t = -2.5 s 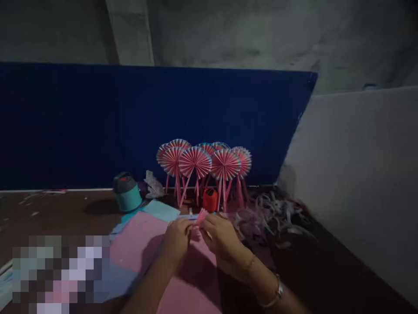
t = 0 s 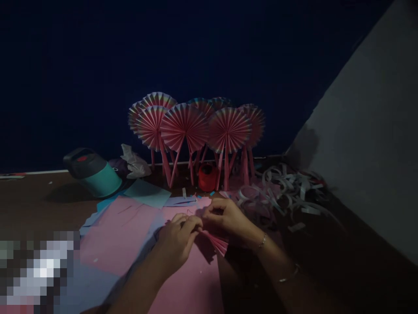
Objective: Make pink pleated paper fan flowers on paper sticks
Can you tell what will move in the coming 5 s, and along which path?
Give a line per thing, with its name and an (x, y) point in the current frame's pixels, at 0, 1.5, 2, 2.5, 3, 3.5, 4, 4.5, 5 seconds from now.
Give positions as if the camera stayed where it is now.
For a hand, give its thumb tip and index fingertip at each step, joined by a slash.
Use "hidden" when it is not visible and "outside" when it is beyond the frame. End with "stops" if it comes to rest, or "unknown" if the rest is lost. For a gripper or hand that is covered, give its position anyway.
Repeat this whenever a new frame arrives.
pink pleated paper fan with blue edges, no stick: (205, 232) (204, 210) (180, 211) (187, 213) (179, 208) (178, 208) (177, 207) (178, 204) (178, 203)
left hand: (196, 229)/(201, 231) (198, 221)/(196, 215) (185, 210)/(178, 201) (189, 214)/(186, 210) (183, 210)/(180, 206) (182, 210)/(179, 207) (179, 210)/(175, 206) stops
right hand: (203, 214)/(206, 220) (204, 212)/(207, 218) (202, 214)/(197, 217) (195, 220)/(192, 213) (203, 211)/(198, 209) (201, 215)/(195, 215) (200, 216)/(194, 216) stops

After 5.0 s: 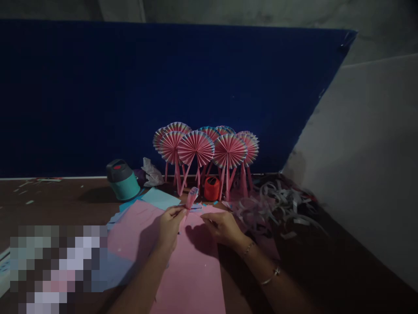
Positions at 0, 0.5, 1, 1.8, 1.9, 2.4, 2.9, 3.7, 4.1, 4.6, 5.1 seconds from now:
pink pleated paper fan with blue edges, no stick: (189, 206) (188, 205) (203, 213) (214, 241) (217, 241) (192, 206) (208, 222) (192, 206) (212, 225) (202, 207) (197, 209)
left hand: (189, 210)/(186, 209) (186, 209)/(185, 207) (192, 217)/(198, 220) (207, 235)/(213, 236) (207, 235)/(213, 237) (186, 210)/(183, 209) (199, 224)/(209, 215) (184, 210)/(182, 208) (198, 227)/(207, 224) (198, 215)/(189, 208) (188, 215)/(190, 212)
right hand: (205, 220)/(199, 220) (206, 220)/(202, 222) (207, 217)/(203, 217) (209, 218)/(210, 221) (210, 217)/(211, 219) (203, 222)/(204, 228) (207, 215)/(208, 220) (203, 221)/(204, 227) (208, 215)/(208, 220) (212, 220)/(213, 224) (206, 220)/(204, 225)

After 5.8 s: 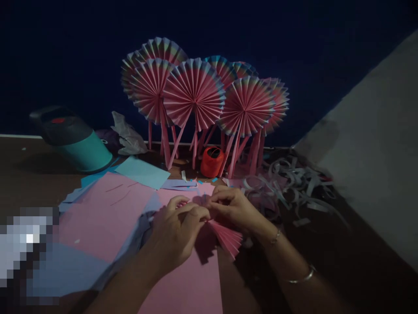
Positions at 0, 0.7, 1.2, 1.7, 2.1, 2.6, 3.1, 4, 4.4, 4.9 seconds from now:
pink pleated paper fan with blue edges, no stick: (213, 226) (192, 191) (200, 198) (211, 222) (197, 192) (180, 190) (174, 197) (184, 213) stops
left hand: (199, 219)/(208, 220) (186, 197)/(179, 189) (184, 208)/(195, 196) (196, 217)/(210, 215) (191, 201)/(181, 188) (182, 192)/(180, 185) (177, 197)/(179, 191) (184, 215)/(187, 207) (186, 214)/(189, 206) (189, 216)/(192, 207)
right hand: (206, 205)/(208, 210) (201, 208)/(197, 211) (205, 202)/(201, 204) (205, 204)/(204, 208) (209, 205)/(209, 210) (205, 203)/(199, 202) (217, 199)/(208, 203) (194, 218)/(188, 219) (199, 214)/(196, 217) (196, 218)/(192, 221)

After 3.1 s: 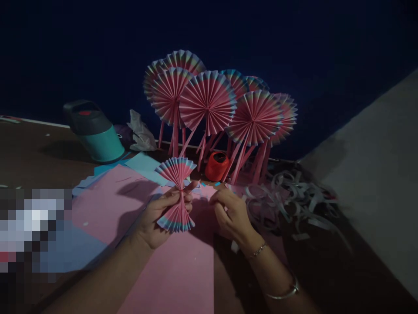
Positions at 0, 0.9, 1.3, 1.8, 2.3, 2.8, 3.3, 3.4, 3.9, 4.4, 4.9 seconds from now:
pink pleated paper fan with blue edges, no stick: (179, 194) (186, 210) (186, 209) (186, 208) (188, 209) (181, 201) (182, 198) (181, 199) (177, 193) (185, 196) (181, 201)
left hand: (182, 195)/(184, 189) (187, 212)/(190, 204) (189, 211)/(193, 203) (191, 213)/(195, 205) unknown
right hand: (219, 202)/(210, 205) (195, 216)/(190, 216) (201, 212)/(197, 215) (197, 216)/(193, 218) (190, 216)/(190, 215) (204, 209)/(209, 214) (203, 207)/(208, 211) (204, 206)/(208, 210) (201, 206)/(200, 213) (205, 197)/(203, 198) (199, 198)/(199, 205)

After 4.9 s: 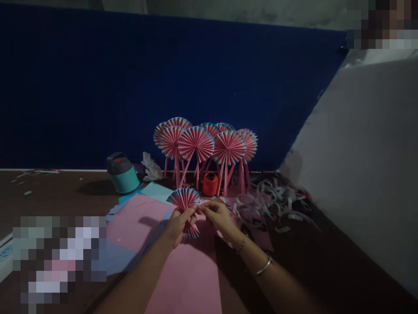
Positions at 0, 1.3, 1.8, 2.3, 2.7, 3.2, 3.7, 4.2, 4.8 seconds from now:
pink pleated paper fan with blue edges, no stick: (186, 209) (184, 206) (186, 205) (188, 203) (199, 202) (202, 204) (201, 210) (204, 212) (205, 208)
right hand: (198, 206)/(200, 213) (197, 211)/(195, 211) (197, 210)/(196, 212) (202, 213)/(202, 212) (202, 207)/(205, 212) (200, 209)/(205, 214) (202, 206)/(208, 214) (205, 208)/(208, 212) (210, 208)/(211, 209)

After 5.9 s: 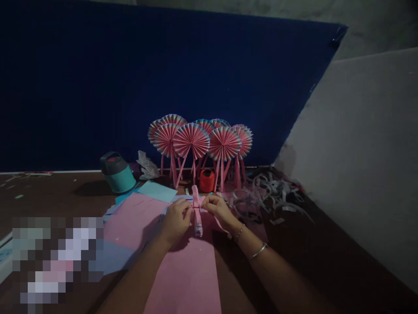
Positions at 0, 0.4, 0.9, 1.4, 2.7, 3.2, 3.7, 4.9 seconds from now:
pink pleated paper fan with blue edges, no stick: (197, 209) (197, 208) (195, 210) (196, 216) (193, 214) (193, 213) (193, 214) (188, 216)
left hand: (191, 207)/(191, 217) (190, 206)/(191, 213) (193, 207)/(193, 214) (195, 213)/(198, 218) (188, 212)/(187, 214) (188, 202)/(187, 207) (186, 209)/(186, 213) (169, 206)/(176, 198)
right hand: (202, 206)/(205, 209) (202, 205)/(205, 208) (196, 214)/(198, 218) (197, 208)/(201, 213) (206, 213)/(207, 216) (203, 210)/(204, 214) unknown

